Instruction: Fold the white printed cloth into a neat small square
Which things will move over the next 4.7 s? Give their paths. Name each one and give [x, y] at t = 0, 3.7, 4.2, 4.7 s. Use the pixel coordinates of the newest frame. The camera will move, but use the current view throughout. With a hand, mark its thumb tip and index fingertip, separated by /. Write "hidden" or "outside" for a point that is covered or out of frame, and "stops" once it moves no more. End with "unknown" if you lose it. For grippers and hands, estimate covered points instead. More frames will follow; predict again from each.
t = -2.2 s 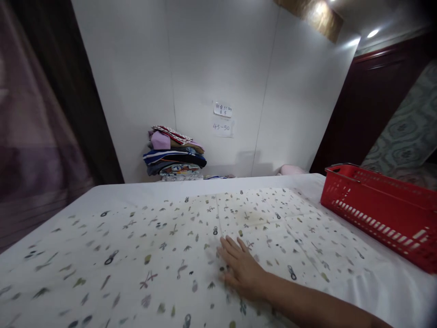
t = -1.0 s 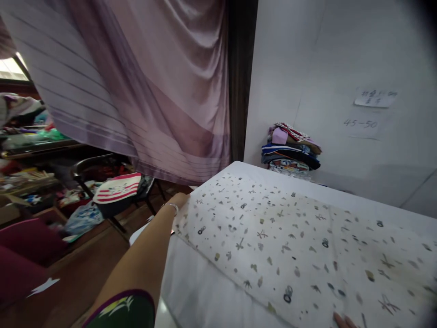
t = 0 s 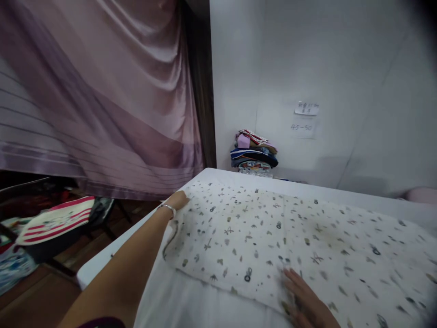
white printed cloth: [287, 241] hidden [407, 260] [414, 270]

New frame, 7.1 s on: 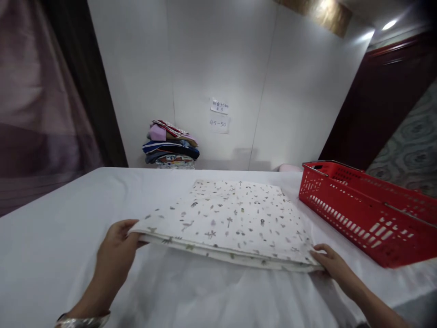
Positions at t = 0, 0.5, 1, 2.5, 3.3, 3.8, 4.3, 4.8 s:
white printed cloth: [232, 219] [223, 221] [206, 224] [196, 218] [214, 204] [194, 185] [208, 139] [204, 200]
right hand: [311, 249]/[313, 252] [299, 261]/[300, 251] [246, 289]/[248, 256] [279, 207]/[282, 208] [288, 192]/[283, 183] [257, 151]/[256, 154] [268, 154]/[268, 155] [264, 231]/[264, 230]

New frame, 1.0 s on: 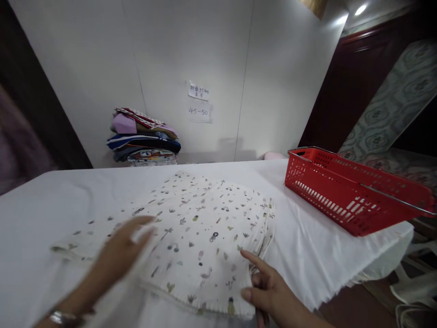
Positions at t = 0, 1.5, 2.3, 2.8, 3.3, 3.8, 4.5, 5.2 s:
white printed cloth: [195, 228] [183, 220] [203, 203] [176, 185] [188, 130] [190, 200] [193, 209] [192, 205]
left hand: [147, 236]/[148, 225] [235, 264]/[228, 273] unknown
right hand: [244, 291]/[243, 252] [268, 197]/[270, 197] [278, 182]/[272, 174] [245, 142]/[243, 145] [256, 145]/[256, 145] [257, 224]/[256, 222] [244, 246]/[236, 239] [223, 234]/[218, 237]

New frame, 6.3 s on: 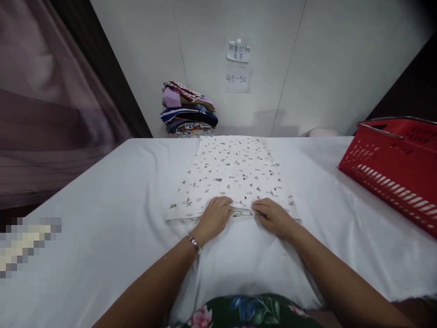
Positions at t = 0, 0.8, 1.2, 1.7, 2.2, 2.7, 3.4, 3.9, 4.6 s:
left hand: [233, 211]/[232, 215] [232, 213]/[233, 217] [233, 214]/[235, 213] [232, 213]/[234, 213] [262, 214]/[265, 216] [268, 213]/[268, 213] [270, 215]/[274, 214] [267, 213]/[269, 212] [266, 212]/[265, 216]
right hand: [259, 215]/[249, 210] [267, 212]/[259, 212] [305, 212]/[297, 209] [301, 214]/[292, 210] [299, 210]/[291, 202] [301, 210]/[294, 203] [305, 216]/[297, 208] [307, 206]/[308, 219] [297, 210]/[301, 218]

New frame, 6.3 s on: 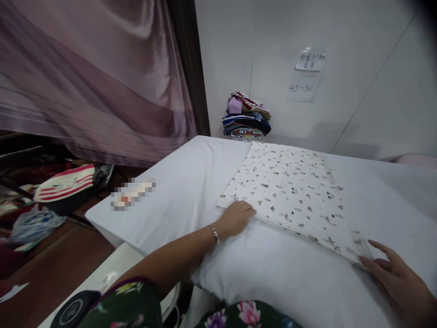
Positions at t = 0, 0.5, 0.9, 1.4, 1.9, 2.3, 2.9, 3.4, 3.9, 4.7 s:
white printed cloth: [290, 189] [292, 193] [293, 196] [295, 198] stops
left hand: [246, 217]/[257, 215] [230, 219]/[242, 217] [229, 227]/[236, 218] [231, 232]/[232, 232] [230, 229]/[234, 231] [238, 229]/[234, 233] [240, 229]/[236, 228] [235, 226]/[233, 226] [236, 224]/[234, 230] [236, 226]/[235, 226]

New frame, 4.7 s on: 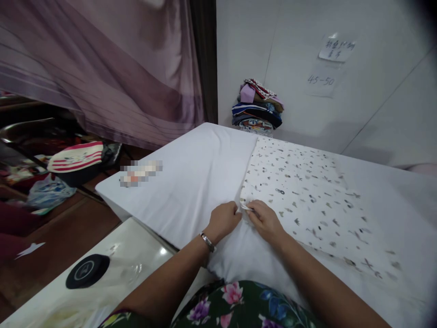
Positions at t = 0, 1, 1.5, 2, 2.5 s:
white printed cloth: [302, 193] [299, 192] [299, 192] [299, 191] [291, 189]
left hand: [238, 214]/[237, 214] [237, 215]/[236, 206] [235, 215]/[236, 206] [238, 208]/[233, 203] [231, 205]/[228, 199]
right hand: [249, 211]/[245, 210] [242, 216]/[238, 214] [242, 216]/[237, 216] [240, 217]/[235, 218] [331, 247]/[322, 237]

